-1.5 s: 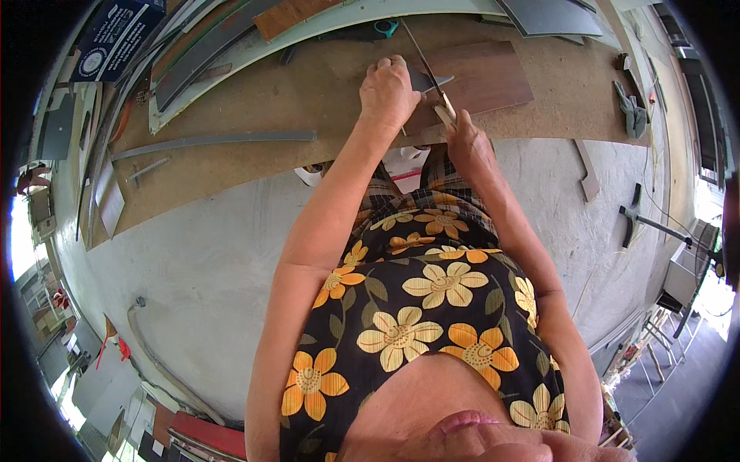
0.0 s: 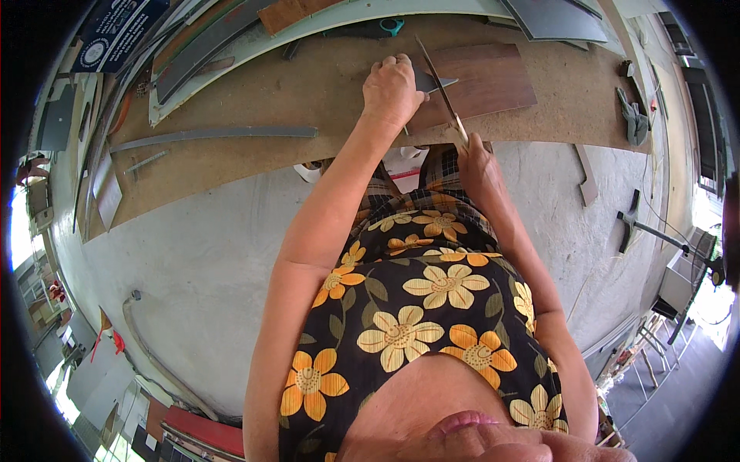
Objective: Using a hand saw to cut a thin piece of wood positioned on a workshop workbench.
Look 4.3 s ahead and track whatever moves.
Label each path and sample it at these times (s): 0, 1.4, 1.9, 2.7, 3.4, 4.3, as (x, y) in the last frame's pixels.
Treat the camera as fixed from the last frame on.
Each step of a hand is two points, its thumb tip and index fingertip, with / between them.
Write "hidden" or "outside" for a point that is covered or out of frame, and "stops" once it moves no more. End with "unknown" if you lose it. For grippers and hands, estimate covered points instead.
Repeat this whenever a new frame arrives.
narrow file-like hand saw with wooden handle: (445, 98) (439, 81) (442, 90) (439, 82) (452, 100) (448, 104)
right hand: (460, 148)/(469, 147) (451, 123)/(461, 123) (455, 137)/(464, 135) (452, 126)/(462, 126) (467, 152)/(476, 152) (461, 153)/(470, 155)

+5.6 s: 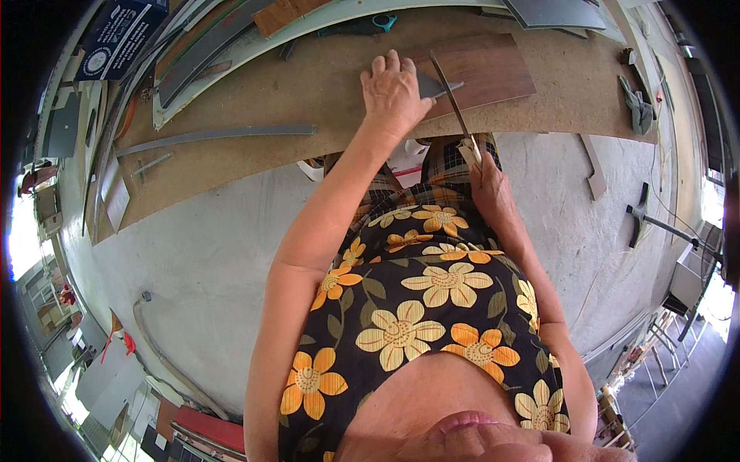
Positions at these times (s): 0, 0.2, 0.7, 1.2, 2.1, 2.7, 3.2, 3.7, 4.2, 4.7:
narrow file-like hand saw with wooden handle: (459, 117) (469, 119) (478, 121) (469, 94) (467, 85) (469, 96) (468, 98) (470, 110) (462, 88) (463, 81)
small thin gray laminate piece: (428, 87) (445, 93) (460, 97) (459, 97) (461, 97) (459, 98) (458, 96) (449, 83) stops
left hand: (424, 100)/(403, 66) (443, 108)/(424, 70) (453, 108)/(448, 71) (451, 108)/(441, 69) (452, 107)/(444, 68) (450, 109)/(442, 71) (448, 106)/(440, 68) (444, 95)/(429, 55) stops
right hand: (473, 168)/(481, 168) (481, 171)/(488, 171) (487, 172)/(493, 171) (477, 141)/(485, 142) (475, 136)/(483, 137) (477, 145)/(484, 146) (477, 147)/(484, 147) (483, 158)/(490, 159) (472, 134)/(480, 135) (469, 123)/(480, 126)

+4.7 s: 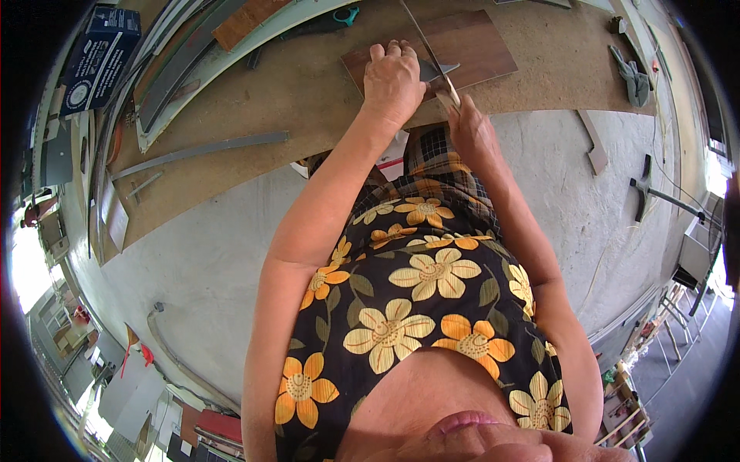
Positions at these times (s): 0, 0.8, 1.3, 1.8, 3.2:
narrow file-like hand saw with wooden handle: (438, 65) (477, 83) (446, 85) (444, 89) (426, 62)
small thin gray laminate piece: (427, 72) (410, 58) (423, 66) (414, 64) (423, 67)
left hand: (420, 82)/(403, 45) (410, 75)/(388, 37) (417, 77)/(414, 31) (414, 77)/(394, 36) (415, 77)/(408, 68)
right hand: (449, 109)/(461, 110) (484, 130)/(483, 130) (460, 137)/(468, 139) (458, 136)/(464, 137) (444, 107)/(452, 110)

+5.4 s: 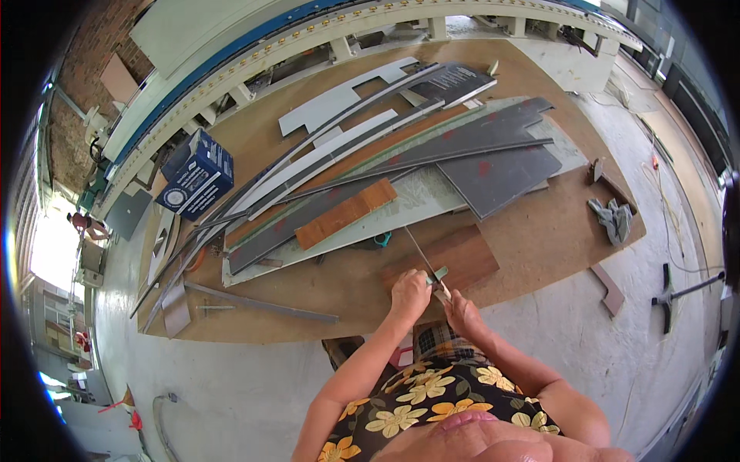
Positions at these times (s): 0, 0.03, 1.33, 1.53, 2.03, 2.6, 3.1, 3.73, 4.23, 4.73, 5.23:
narrow file-like hand saw with wooden handle: (430, 268) (429, 271) (434, 271) (442, 281) (444, 284) (446, 286) (432, 261) (431, 258) (445, 283) (449, 290) (434, 261)
left hand: (428, 286)/(423, 285) (427, 286)/(422, 285) (427, 280)/(422, 276) (428, 280)/(425, 274) (428, 279)/(422, 275) (427, 276)/(423, 274) stops
right hand: (445, 303)/(452, 300) (445, 302)/(452, 299) (446, 303)/(454, 303) (454, 312)/(461, 313) (454, 316)/(462, 315) (458, 319)/(465, 319) (446, 291)/(452, 290) (445, 288)/(453, 287) (456, 315)/(463, 313) (458, 323)/(466, 320) (447, 296)/(455, 295)

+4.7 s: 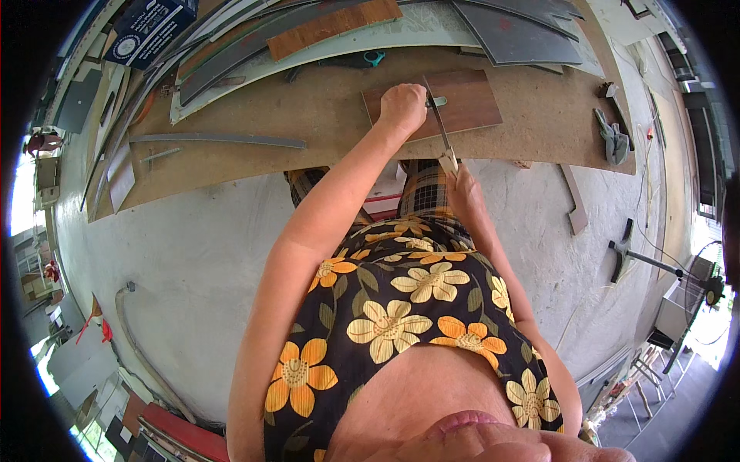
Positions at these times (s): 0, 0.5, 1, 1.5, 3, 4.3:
narrow file-like hand saw with wooden handle: (443, 132) (430, 97) (430, 93) (440, 123) (418, 134) (417, 101)
small thin gray laminate piece: (431, 103) (430, 102) (433, 102) (426, 100) (408, 105) (408, 95)
left hand: (419, 105)/(415, 101) (418, 105)/(414, 102) (420, 104)/(415, 101) (416, 104)/(411, 100) (407, 107)/(403, 104) (403, 101)/(401, 91)
right hand: (447, 171)/(455, 170) (439, 138)/(447, 140) (441, 128)/(449, 130) (452, 162)/(458, 162) (435, 170)/(438, 171) (427, 140)/(430, 139)

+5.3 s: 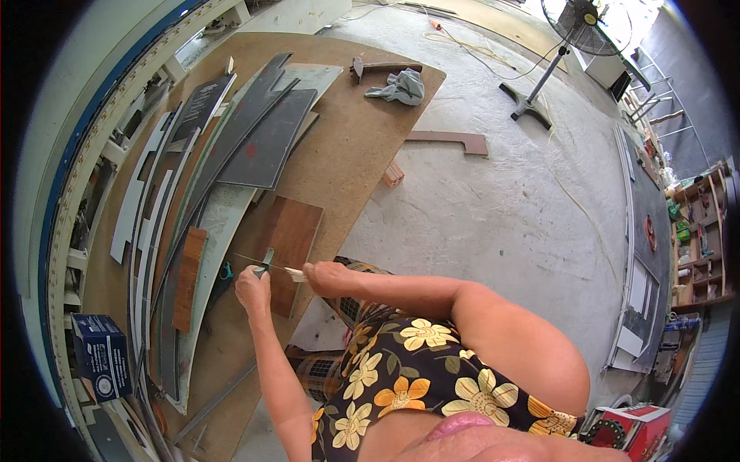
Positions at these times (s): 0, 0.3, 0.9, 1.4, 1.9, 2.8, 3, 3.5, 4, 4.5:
narrow file-like hand saw with wooden handle: (275, 267) (260, 261) (259, 258) (281, 263) (281, 264) (284, 260) (299, 264) (293, 264) (283, 263) (326, 263)
small thin gray laminate piece: (264, 266) (265, 264) (264, 261) (265, 262) (266, 263) (278, 260) (277, 259) (273, 260) (270, 261) (263, 265)
right hand: (311, 280)/(313, 275) (289, 272)/(293, 269) (288, 269)/(291, 266) (309, 271)/(311, 266) (313, 276)/(318, 271) (316, 273)/(323, 270) (334, 278)/(340, 274) (329, 278)/(331, 275) (315, 275)/(320, 271) (369, 278)/(373, 275)

